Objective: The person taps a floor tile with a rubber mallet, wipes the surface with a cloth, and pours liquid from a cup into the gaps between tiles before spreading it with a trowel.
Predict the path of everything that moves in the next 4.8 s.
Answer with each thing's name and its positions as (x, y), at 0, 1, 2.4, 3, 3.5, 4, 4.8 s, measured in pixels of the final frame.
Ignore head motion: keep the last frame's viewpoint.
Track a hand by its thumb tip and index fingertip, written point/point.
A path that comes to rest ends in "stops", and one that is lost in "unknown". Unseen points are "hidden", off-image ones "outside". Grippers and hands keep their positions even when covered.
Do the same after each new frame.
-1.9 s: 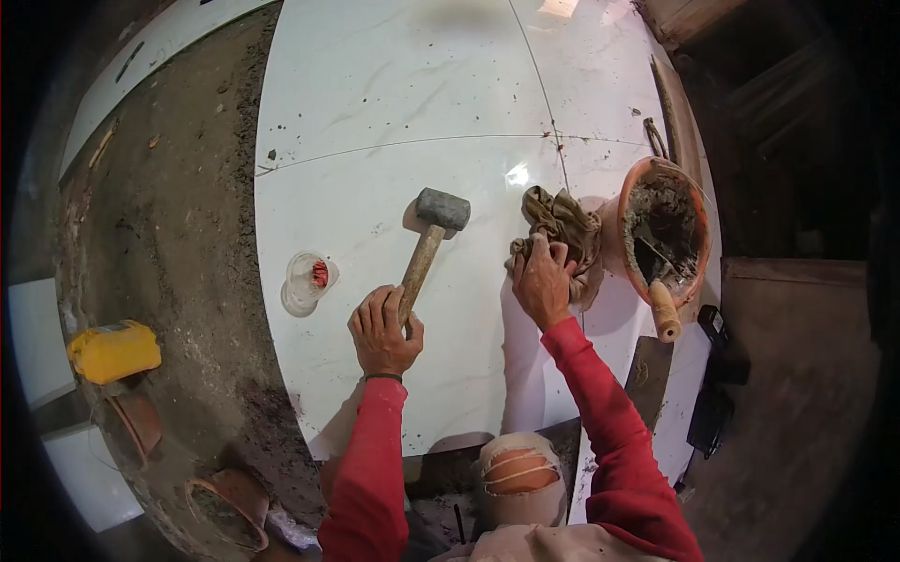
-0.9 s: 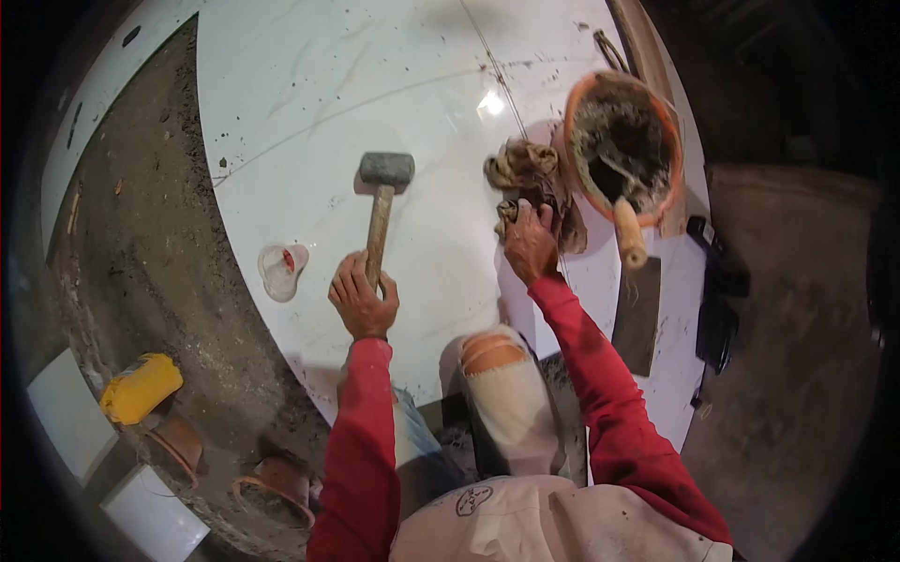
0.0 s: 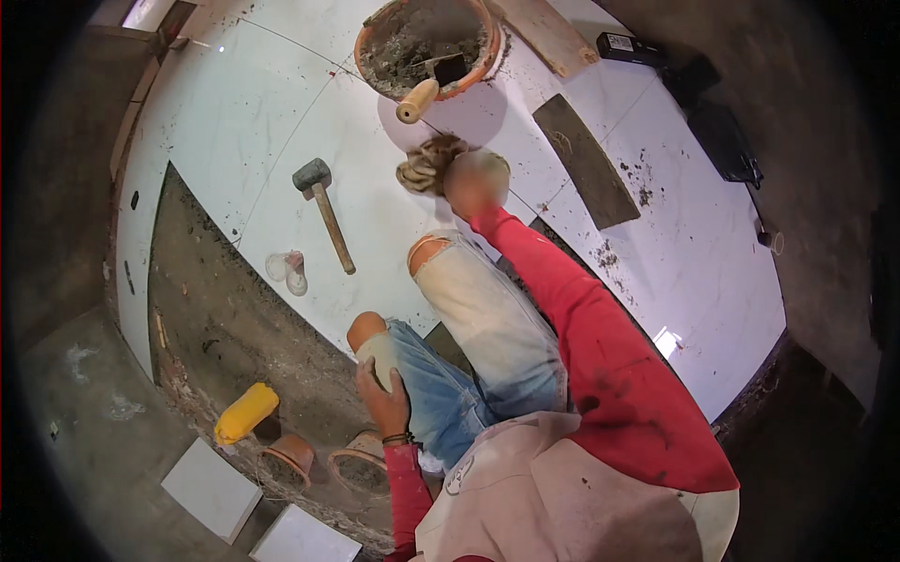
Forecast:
rubber mallet with wooden handle: (323, 205) (323, 205) (337, 199) (318, 114) (322, 96) (329, 113) (317, 100)
dirty brown cloth: (436, 166) (711, 263) stops
left hand: (391, 371)/(367, 358) (379, 354)/(366, 337) (299, 168)/(293, 160) (297, 88)/(274, 81) unknown
right hand: (453, 188)/(457, 172) (544, 271)/(553, 241) (344, 237)/(359, 221) (331, 141)/(334, 121) (330, 118)/(328, 94) (367, 66)/(362, 53) (340, 130)/(351, 119)

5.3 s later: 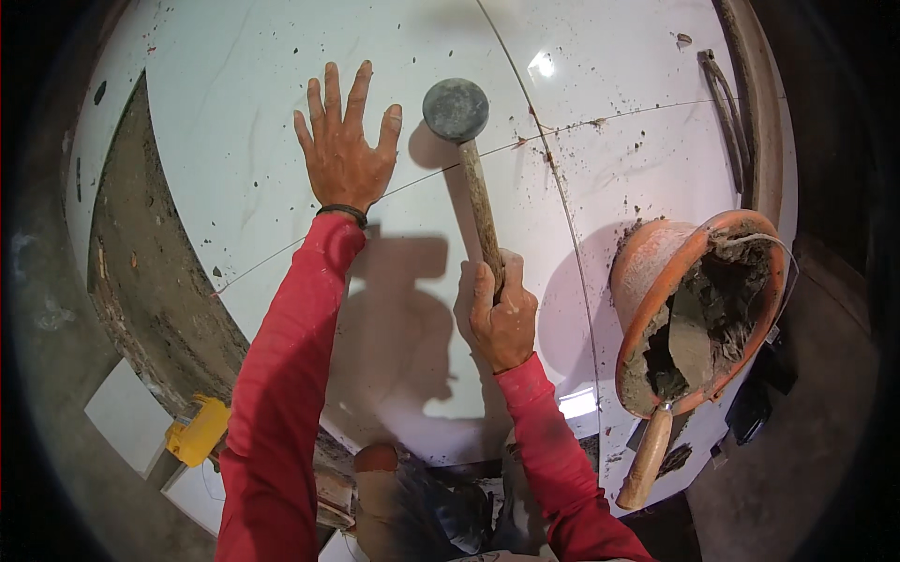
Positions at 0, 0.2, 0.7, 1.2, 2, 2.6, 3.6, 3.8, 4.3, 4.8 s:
rubber mallet with wooden handle: (468, 160) (477, 191) (492, 282) stops
left hand: (394, 111)/(370, 67) (395, 110)/(368, 64) (422, 190)/(399, 143) (421, 292)/(406, 258) unknown
right hand: (478, 267)/(494, 255) (489, 286)/(509, 271) (528, 195)/(568, 156) (542, 133)/(554, 116) (575, 96)/(572, 94) (543, 157)/(547, 121) (575, 429)/(575, 405) (579, 439)/(580, 413) (527, 438)/(552, 414) (352, 396)/(346, 368)

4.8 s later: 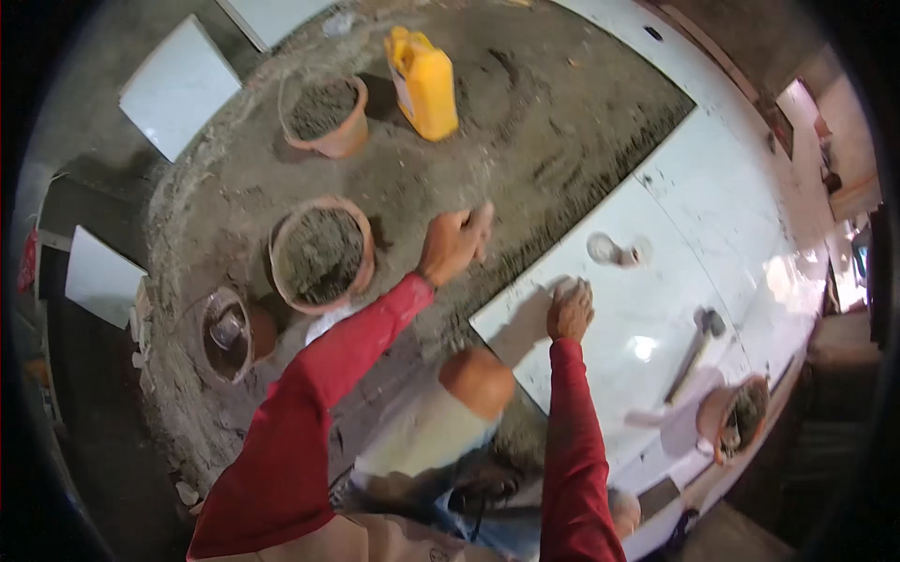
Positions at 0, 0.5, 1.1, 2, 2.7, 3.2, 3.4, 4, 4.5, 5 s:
yellow plastic jug: (422, 84) (389, 80) (415, 175) (322, 322) (247, 355) (255, 356) (256, 358) (251, 356) (251, 351) (243, 345)
left hand: (491, 215)/(482, 239) (369, 69)/(363, 66) (378, 136)/(387, 136) (255, 397)/(303, 345) (175, 350)/(180, 343) (185, 350)/(190, 341) (185, 354)/(190, 344) (180, 351)/(185, 343) (176, 345)/(182, 336) (167, 335)/(171, 325)
right hand: (559, 287)/(581, 278) (532, 270)/(563, 264) (553, 283)/(577, 272) (376, 370)/(432, 310) (276, 369)/(245, 301) (285, 373)/(257, 313) (289, 376)/(259, 314) (284, 370)/(251, 314) (286, 359)/(249, 304) (266, 341)/(234, 287)

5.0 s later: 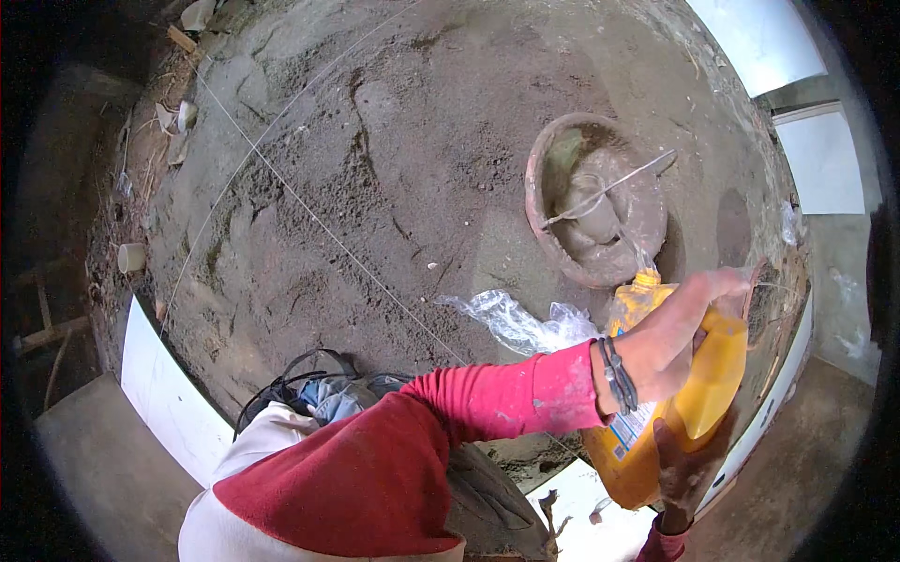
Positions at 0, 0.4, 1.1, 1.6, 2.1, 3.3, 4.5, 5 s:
yellow plastic jug: (665, 389) (662, 401) (580, 425) (563, 414) hidden hidden hidden hidden
orange mortar bucket with trowel: outside outside outside outside outside outside (194, 506) hidden
left hand: (742, 282)/(750, 307) (737, 287)/(742, 316) (666, 403)/(669, 357) (624, 422)/(637, 395) (617, 417)/(636, 396) (544, 550)/(544, 545) (557, 553)/(550, 540) (538, 529)/(548, 533)
right hand: (663, 429)/(721, 387) (652, 435)/(711, 394) (553, 418)/(571, 403) (548, 519)/(533, 516) outside outside (249, 523)/(243, 525) outside

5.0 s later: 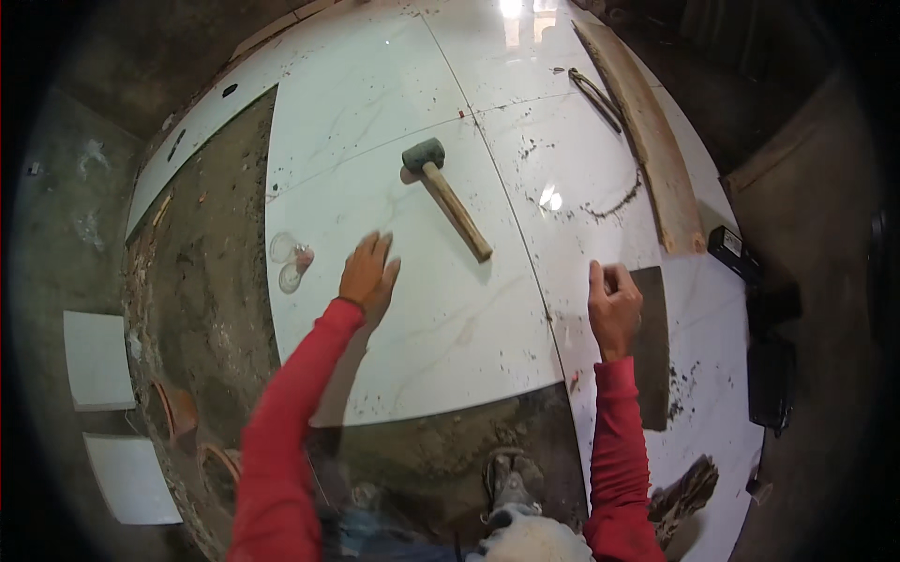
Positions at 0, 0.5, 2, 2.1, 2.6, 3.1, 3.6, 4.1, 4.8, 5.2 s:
dirty brown cloth: (683, 496) (686, 505) (529, 98) stops
small red tile spacer: hidden hidden hidden hidden (462, 133) (461, 127) hidden hidden hidden (483, 132)
left hand: (397, 266)/(388, 242) (385, 221)/(373, 199) (398, 207)/(380, 187) (399, 208)/(381, 191) (384, 225)/(357, 218) (400, 216)/(380, 202) (404, 213)/(387, 190) unknown
right hand: (608, 274)/(610, 284) (705, 481)/(720, 480) (519, 95)/(518, 79) (517, 91)/(515, 78) (507, 86)/(513, 91) (470, 120)/(477, 117) (482, 126)/(490, 127) (482, 126)/(490, 127) (486, 135)/(496, 132) (492, 129)/(500, 135)

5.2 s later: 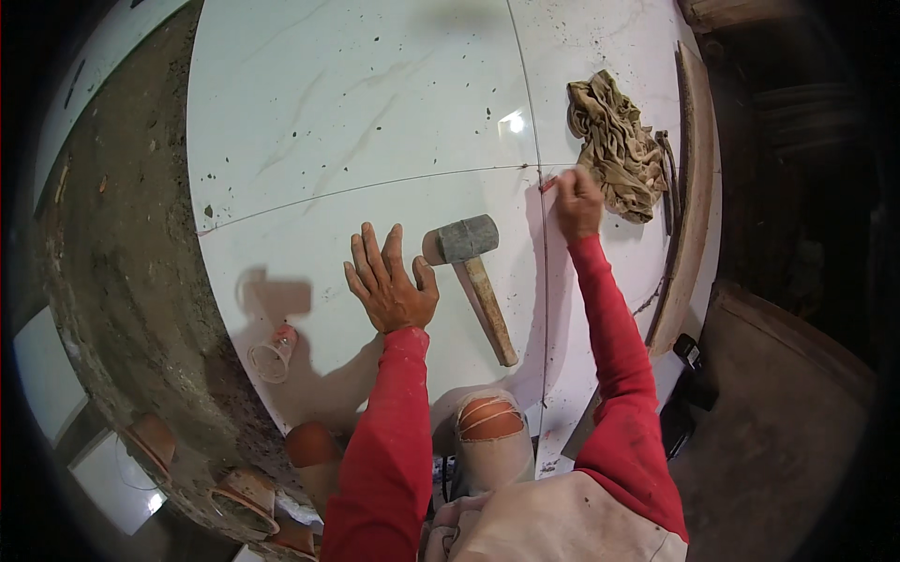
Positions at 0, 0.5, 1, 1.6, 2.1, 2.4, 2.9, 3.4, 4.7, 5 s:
small red tile spacer: (539, 167) (539, 167) (539, 167) (539, 167) (539, 167) (539, 167) (539, 167) (543, 163) (547, 185) (547, 185)
right hand: (555, 174)/(559, 181) (522, 164)/(531, 151) (480, 162)/(470, 151) (549, 90)/(551, 95) (529, 39)/(535, 43) (524, 31)/(531, 34) (523, 53)/(525, 55) (541, 168)/(550, 173) (464, 171)/(458, 164) (439, 173)/(434, 169)

